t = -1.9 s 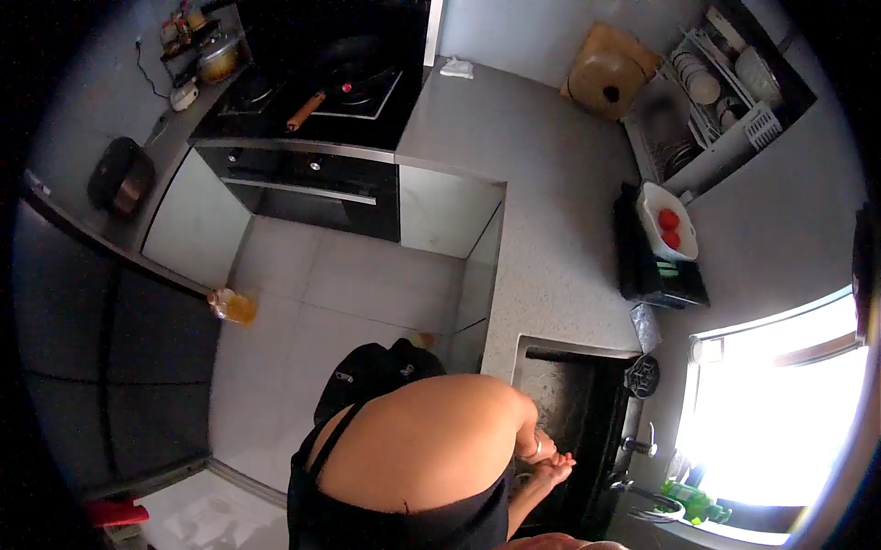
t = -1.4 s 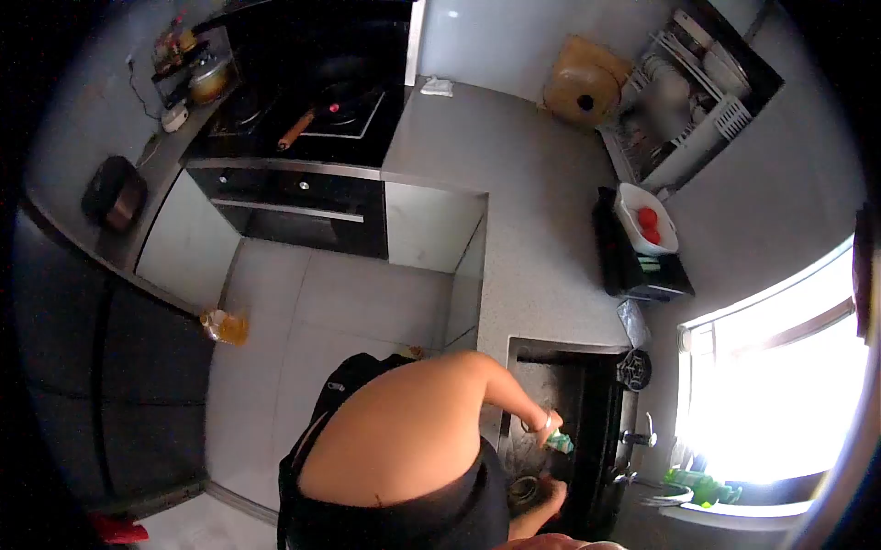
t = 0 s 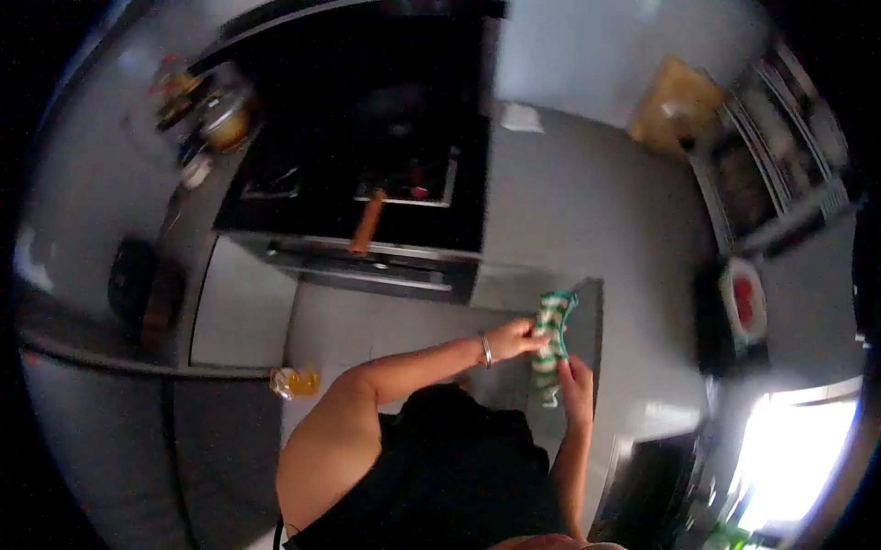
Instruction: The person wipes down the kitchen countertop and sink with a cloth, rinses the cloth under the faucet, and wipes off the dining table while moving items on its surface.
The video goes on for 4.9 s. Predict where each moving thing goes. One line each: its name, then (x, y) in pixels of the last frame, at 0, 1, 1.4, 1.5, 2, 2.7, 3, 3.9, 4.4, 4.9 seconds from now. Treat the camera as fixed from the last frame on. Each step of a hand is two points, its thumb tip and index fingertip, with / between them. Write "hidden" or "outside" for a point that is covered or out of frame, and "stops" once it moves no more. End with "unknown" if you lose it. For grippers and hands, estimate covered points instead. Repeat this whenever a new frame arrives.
green and white striped cloth: (552, 344) (588, 222) (585, 178) stops
left hand: (553, 343)/(565, 332) (579, 217)/(578, 208) (575, 252)/(579, 234) (534, 301)/(534, 288) (404, 406)/(397, 394) (306, 461)/(299, 458) (265, 430)/(260, 431) (228, 407)/(231, 409) (230, 415)/(229, 408) (270, 401)/(272, 387)
right hand: (566, 363)/(561, 362) (631, 205)/(626, 205) (626, 213)/(625, 214) (604, 235)/(601, 237) (423, 344)/(422, 343) (214, 372)/(216, 373) (159, 293)/(160, 295) (178, 338)/(179, 343) (212, 335)/(214, 336) (318, 364)/(323, 363)

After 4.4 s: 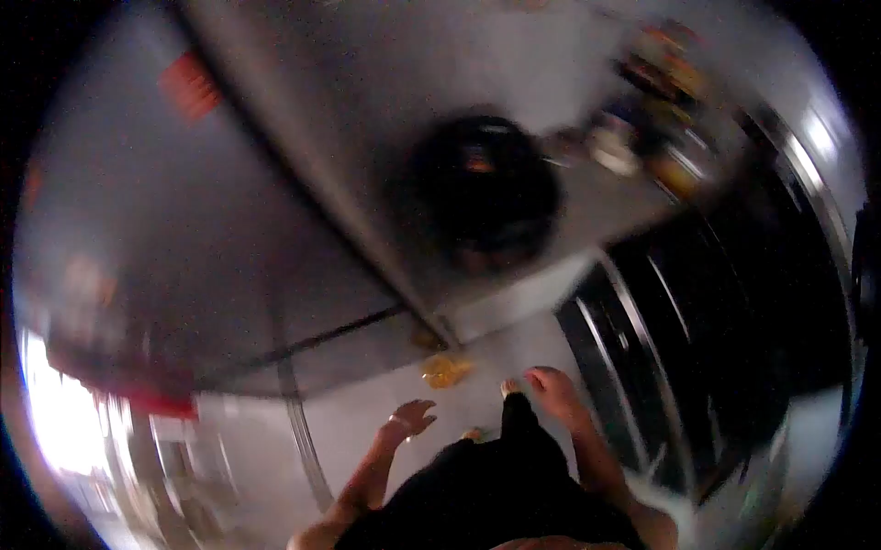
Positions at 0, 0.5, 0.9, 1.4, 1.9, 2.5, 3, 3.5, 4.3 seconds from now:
green and white striped cloth: (745, 497) (745, 497) (745, 497) (750, 485) (736, 534) outside outside outside outside
left hand: (435, 419)/(434, 404) (477, 436)/(487, 425) (617, 542)/(640, 535) (740, 502)/(751, 490) (732, 544)/(740, 539) outside outside outside outside
right hand: (532, 381)/(528, 378) (574, 488)/(572, 485) outside outside outside outside outside unknown

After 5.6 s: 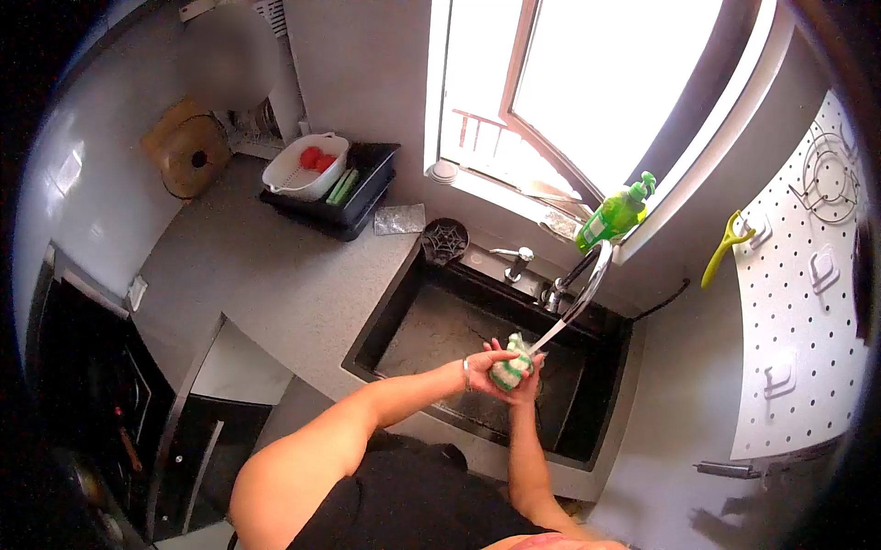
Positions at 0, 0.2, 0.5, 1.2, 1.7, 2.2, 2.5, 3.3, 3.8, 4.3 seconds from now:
green and white striped cloth: (512, 364) (511, 375) (523, 346) (509, 361) (486, 367) (480, 359) (430, 361) (421, 547) outside hidden
left hand: (516, 355)/(527, 364) (520, 380)/(519, 387) (533, 361)/(524, 360) (511, 348)/(528, 356) (500, 381)/(492, 381) (470, 378)/(470, 361) (428, 380)/(420, 359) (429, 542)/(424, 534) outside unknown
right hand: (536, 351)/(516, 336) (523, 339)/(518, 326) (527, 325)/(526, 322) (533, 341)/(523, 315) (487, 333)/(477, 327) (489, 336)/(479, 334) (477, 366)/(476, 364) outside outside unknown

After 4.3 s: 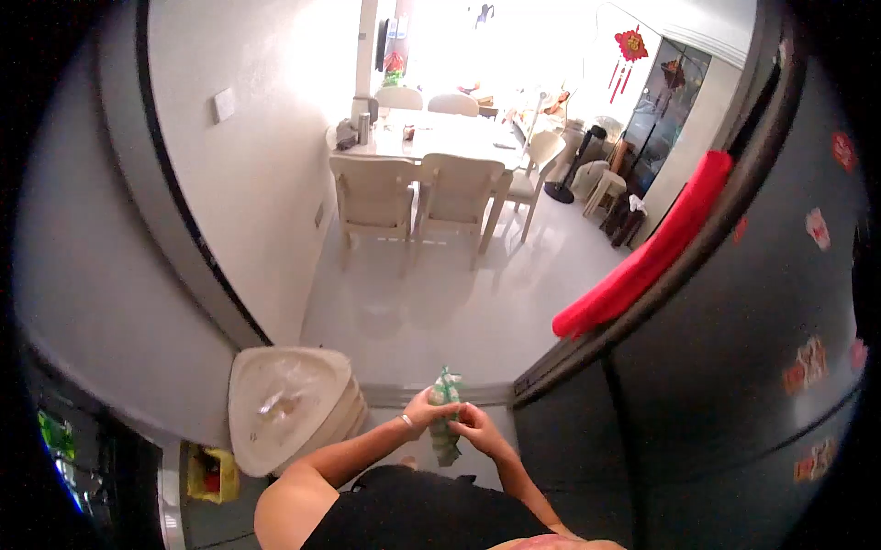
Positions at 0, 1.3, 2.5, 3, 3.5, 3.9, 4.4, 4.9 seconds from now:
green and white striped cloth: (445, 417) (551, 182) (508, 154) (515, 146) (492, 140) (502, 134) (460, 133) (486, 125)
black smartphone: (504, 146) (504, 146) (505, 142) (496, 141) (474, 132) (481, 136) (485, 130) (479, 127)
left hand: (457, 405)/(454, 393) (540, 179)/(548, 178) (503, 141)/(504, 135) (497, 139)/(494, 133) (487, 131)/(472, 128) (493, 133)/(477, 133) (496, 127)/(480, 128) (484, 126)/(476, 121)
right hand: (454, 421)/(449, 413) (539, 186)/(541, 182) (508, 154)/(501, 150) (516, 147)/(510, 143) (491, 141)/(484, 137) (500, 135)/(497, 129) (459, 132)/(453, 129) (484, 125)/(479, 121)

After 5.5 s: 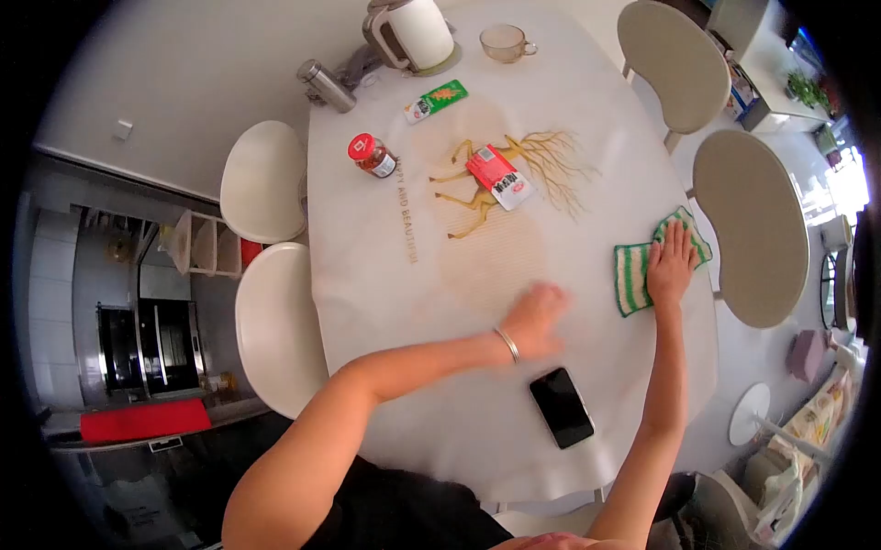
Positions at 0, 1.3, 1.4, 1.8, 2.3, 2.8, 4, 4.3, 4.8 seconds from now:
green and white striped cloth: (658, 261) (638, 215) (638, 215) (614, 157) (403, 274) (581, 250) (391, 328) (403, 331) (366, 241)
red and white snack packet: (498, 176) (529, 167) (532, 166) (421, 239) (349, 288) (322, 300) (451, 194) (472, 151) (462, 152)
left hand: (556, 333)/(561, 299) (513, 162)/(510, 166) (517, 161)/(513, 166) (400, 235)/(399, 234) (318, 288)/(317, 288) (296, 299)/(292, 299) (430, 186)/(427, 182) (454, 142)/(448, 135) (302, 303)/(301, 289)
right hand: (660, 244)/(674, 224) (638, 196)/(658, 182) (638, 196)/(658, 182) (607, 142)/(615, 123) (400, 270)/(383, 260) (568, 237)/(585, 215) (373, 344)/(368, 324) (381, 344)/(374, 325) (351, 253)/(352, 226)

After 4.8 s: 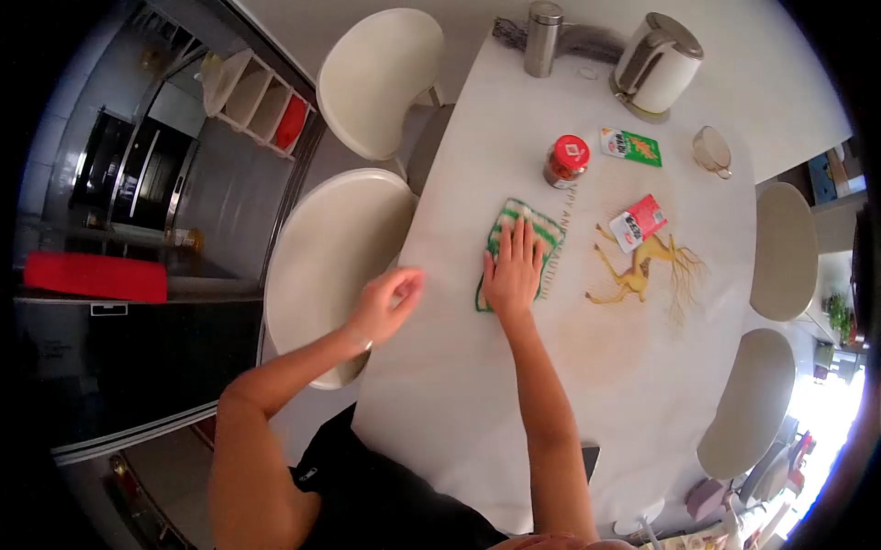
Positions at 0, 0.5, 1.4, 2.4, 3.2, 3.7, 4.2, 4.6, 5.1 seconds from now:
green and white striped cloth: (520, 254) (498, 126) (483, 85) (425, 263) (487, 393) (495, 339) (350, 440) (456, 481) (273, 401)
left hand: (421, 292)/(427, 273) (321, 254)/(327, 235) (268, 260)/(271, 248) (241, 361)/(242, 347) (260, 500)/(259, 490) (315, 460)/(322, 451) (360, 425)/(377, 428) (357, 433)/(375, 436) (230, 408)/(242, 408)
right hand: (492, 253)/(512, 226) (479, 117)/(500, 102) (493, 65)/(497, 64) (420, 268)/(410, 256) (494, 378)/(497, 372) (497, 342)/(502, 337) (361, 443)/(360, 436) (454, 481)/(463, 476) (268, 396)/(272, 387)

